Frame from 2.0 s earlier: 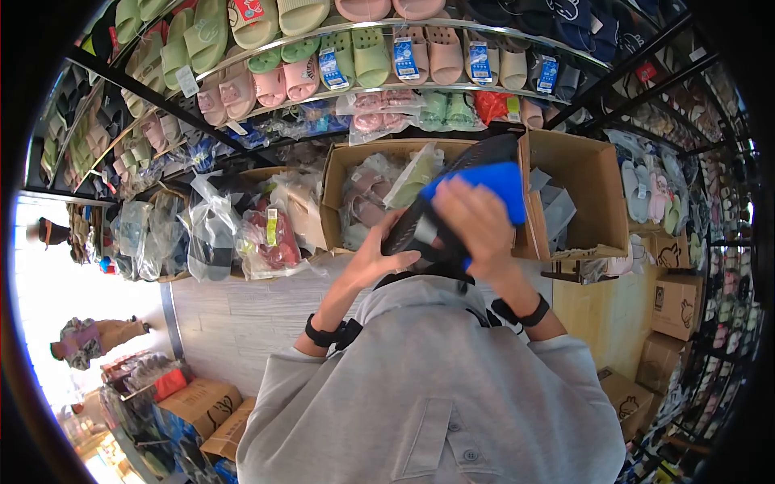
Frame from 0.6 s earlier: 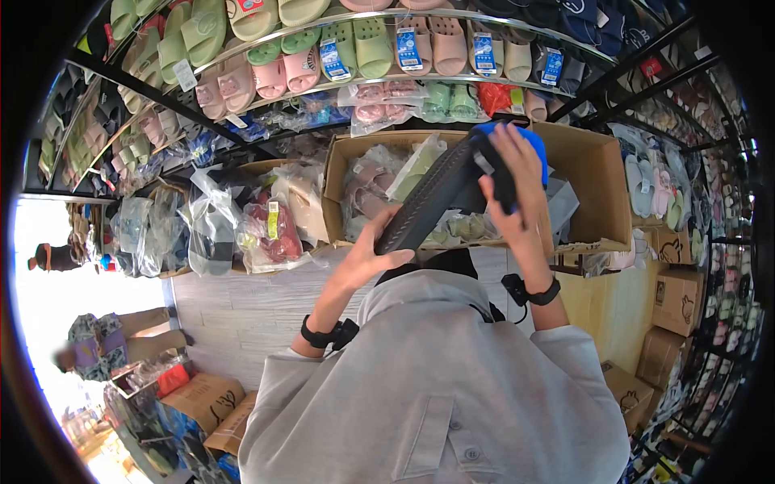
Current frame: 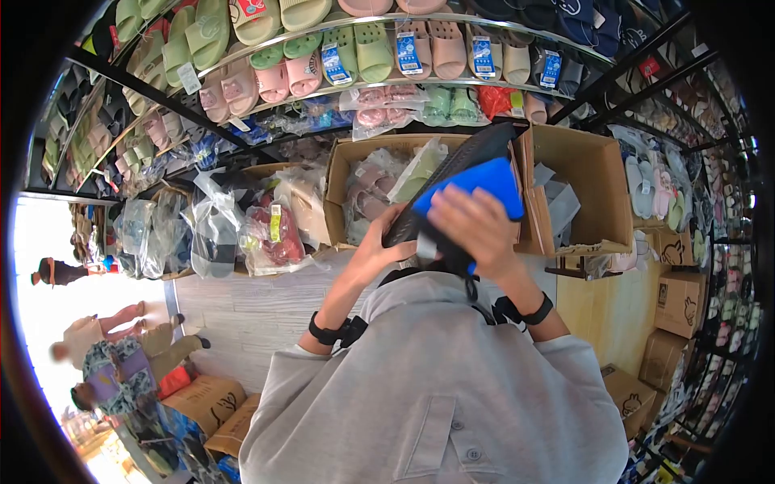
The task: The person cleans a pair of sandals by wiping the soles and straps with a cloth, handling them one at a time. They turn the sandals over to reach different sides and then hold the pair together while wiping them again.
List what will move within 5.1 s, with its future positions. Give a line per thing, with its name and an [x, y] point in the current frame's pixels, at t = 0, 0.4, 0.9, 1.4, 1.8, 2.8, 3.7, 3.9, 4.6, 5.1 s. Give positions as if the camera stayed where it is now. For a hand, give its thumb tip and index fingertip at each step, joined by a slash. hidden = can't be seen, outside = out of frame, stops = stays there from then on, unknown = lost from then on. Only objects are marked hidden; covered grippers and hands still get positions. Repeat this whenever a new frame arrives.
blue and black cleaning cloth: [476, 203] [499, 189] [484, 202] [521, 168] [538, 164] [549, 173] [503, 117] [489, 109] [509, 136] [564, 176]
black slide sandal with gold badge: [441, 184] [444, 195] [444, 187] [444, 198] [460, 191] [466, 129] [443, 133] [428, 136] [458, 142] [526, 155]
left hand: [417, 248]/[414, 208] [421, 252]/[418, 214] [419, 250]/[411, 213] [412, 261]/[420, 214] [417, 258]/[421, 204] [425, 208]/[422, 135] [466, 223]/[405, 175] [439, 219]/[385, 191] [506, 225]/[413, 286] unknown
right hand: [445, 239]/[433, 210] [465, 211]/[467, 176] [459, 232]/[445, 208] [489, 183]/[501, 147] [518, 179]/[530, 145] [585, 137]/[544, 121] [496, 81]/[475, 88] [475, 77]/[451, 89] [513, 98]/[493, 106] [574, 147]/[561, 143]

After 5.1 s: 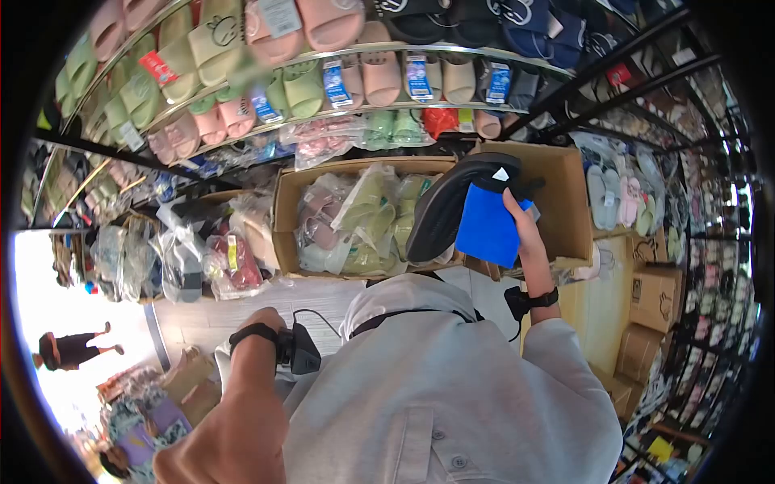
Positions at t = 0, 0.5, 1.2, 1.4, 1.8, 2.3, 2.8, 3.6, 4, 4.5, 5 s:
blue and black cleaning cloth: [490, 223] [487, 238] [469, 235] [470, 237] [473, 238] [513, 240] [503, 236] [480, 233] [457, 236] [456, 238] [412, 261]
black slide sandal with gold badge: [448, 202] [447, 210] [427, 210] [429, 212] [433, 212] [451, 214] [438, 221] [367, 188] [392, 180] [374, 198] [318, 229]
black slide sandal with gold badge: hidden hidden hidden hidden hidden hidden hidden [409, 197] [441, 197] [420, 216] [369, 239]
left hand: outside outside outside outside outside [389, 231]/[395, 225] [396, 217]/[415, 222] [368, 192]/[385, 212] [345, 188]/[374, 174] [399, 246]/[388, 213] [353, 255]/[335, 237]
right hand: [503, 191]/[492, 183] [501, 208]/[492, 199] [480, 202]/[470, 195] [480, 203]/[470, 197] [484, 207]/[475, 197] [539, 203]/[515, 200] [516, 191]/[498, 197] [474, 214]/[472, 214] [448, 218]/[444, 199] [452, 213]/[442, 206] [399, 240]/[391, 229]

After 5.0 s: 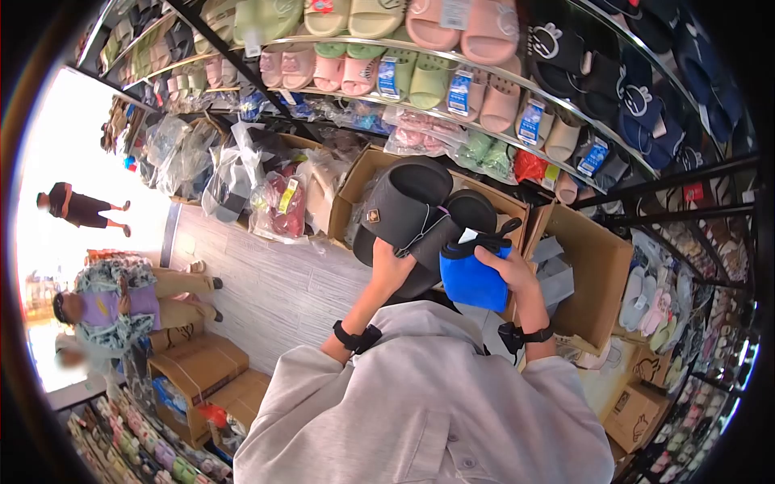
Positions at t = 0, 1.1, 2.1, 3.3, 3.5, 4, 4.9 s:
blue and black cleaning cloth: [473, 273] [348, 358] [394, 324] [445, 278] [514, 280] [556, 266] [575, 259]
black slide sandal with gold badge: [400, 208] [304, 366] [327, 355] [387, 173] [421, 178] [439, 196] [470, 212]
black slide sandal with gold badge: [441, 238] [359, 363] [382, 344] [442, 214] [474, 229] [508, 231] [522, 244]
left hand: [420, 246]/[412, 223] [351, 370]/[337, 362] [374, 353]/[363, 348] [396, 217]/[393, 198] [429, 218]/[419, 198] [477, 236]/[469, 225] [497, 250]/[496, 235]
right hand: [473, 250]/[466, 238] [364, 378]/[337, 379] [402, 342]/[371, 339] [422, 300]/[403, 284] [484, 297]/[488, 268] [536, 272]/[563, 242] [547, 260]/[569, 231]

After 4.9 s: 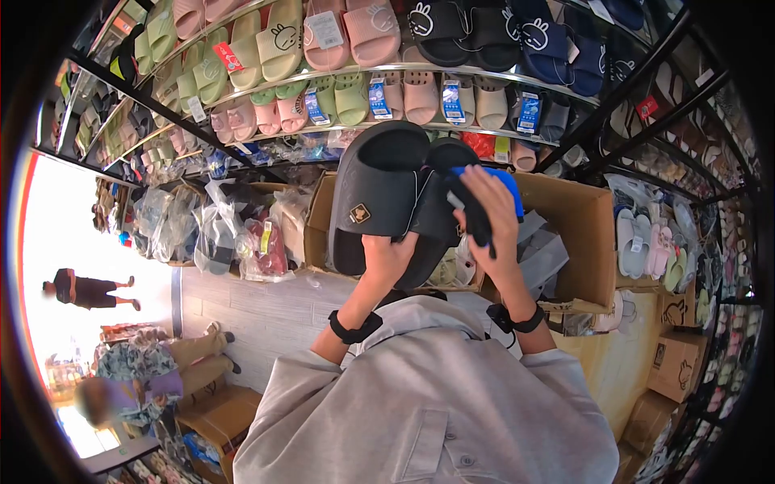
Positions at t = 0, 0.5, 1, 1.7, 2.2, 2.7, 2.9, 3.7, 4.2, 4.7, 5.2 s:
blue and black cleaning cloth: [487, 201] [485, 213] [464, 240] [474, 222] [473, 212] [460, 221] [456, 223] [462, 234] [475, 216] [476, 217] [466, 228]
black slide sandal with gold badge: [374, 194] [388, 195] [381, 212] [374, 211] [372, 205] [367, 202] [365, 203] [366, 202] [366, 196] stops
black slide sandal with gold badge: [437, 208] [438, 221] [434, 231] [428, 230] [426, 226] [421, 217] [421, 214] [428, 212] [426, 208] stops
left hand: [415, 221]/[406, 207] [425, 228]/[422, 209] [415, 242]/[410, 228] [415, 234]/[405, 222] [413, 230]/[404, 216] [404, 229]/[392, 219] [404, 228]/[390, 219] [409, 227]/[394, 218] [408, 220]/[395, 209] [402, 212]/[391, 202] [389, 213]/[383, 204]
right hand: [458, 212]/[465, 174] [459, 230]/[462, 191] [448, 268]/[432, 238] [453, 248]/[446, 210] [457, 231]/[448, 196] [443, 244]/[428, 217] [446, 254]/[427, 228] [452, 263]/[435, 240] [465, 236]/[456, 202] [464, 236]/[456, 208] [448, 251]/[437, 226]

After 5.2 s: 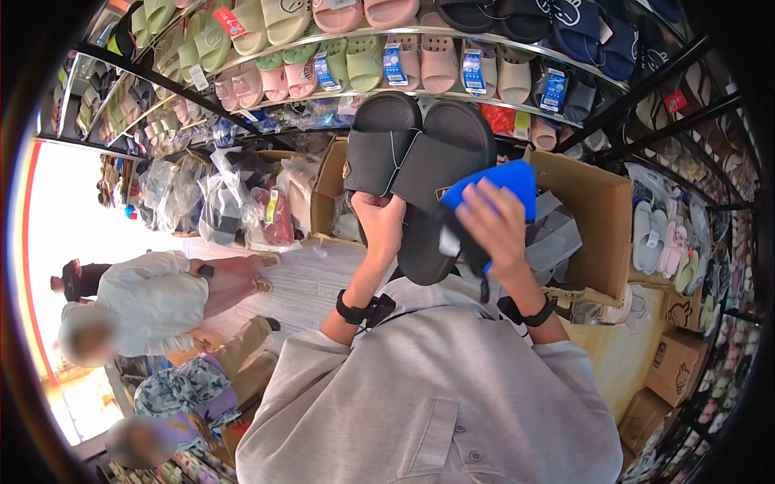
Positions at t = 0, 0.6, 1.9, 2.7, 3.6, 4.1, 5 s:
blue and black cleaning cloth: [489, 208] [480, 204] [479, 182] [473, 185] [491, 225] [522, 235] [499, 260]
black slide sandal with gold badge: [379, 161] [377, 167] [401, 181] [396, 198] [398, 173] [404, 179] [357, 196]
black slide sandal with gold badge: [441, 181] [438, 183] [441, 242] [441, 234] [457, 196] [467, 212] [425, 226]
left hand: [403, 186]/[397, 175] [420, 199]/[406, 179] [444, 223]/[440, 211] [438, 232]/[445, 216] [432, 215]/[424, 195] [437, 219]/[422, 200] [392, 231]/[375, 219]
right hand: [467, 232]/[458, 204] [464, 231]/[450, 205] [462, 206]/[444, 170] [448, 208]/[428, 171] [482, 256]/[462, 234] [515, 234]/[525, 213] [493, 272]/[489, 252]

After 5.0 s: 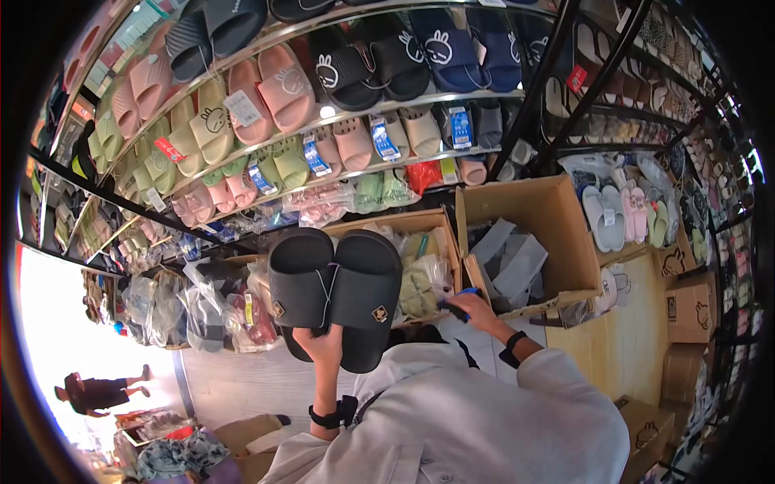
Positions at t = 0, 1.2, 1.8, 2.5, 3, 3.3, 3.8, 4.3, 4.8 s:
blue and black cleaning cloth: [460, 302] [450, 293] [456, 293] [423, 263] [337, 317] [327, 275] [322, 277] [330, 295] [353, 265]
black slide sandal with gold badge: [300, 288] [285, 285] [281, 267] [293, 257] [277, 254] [266, 261] [263, 255] [268, 257] [281, 278]
black slide sandal with gold badge: [364, 298] [347, 287] [328, 283] [340, 283] [325, 278] [309, 284] [307, 273] [312, 273] [331, 291]
left hand: [337, 310]/[321, 304] [323, 302]/[304, 295] [297, 290]/[291, 283] [316, 289]/[310, 276] [302, 286]/[297, 276] [285, 282]/[287, 281] [277, 276]/[281, 271] [283, 278]/[286, 273] [312, 305]/[305, 295]
right hand: [458, 315]/[448, 299] [448, 287]/[452, 277] [451, 284]/[457, 275] [422, 256]/[433, 253] [332, 339]/[310, 337] [317, 299]/[315, 266] [320, 297]/[302, 274] [328, 320]/[307, 302] [345, 263]/[357, 230]

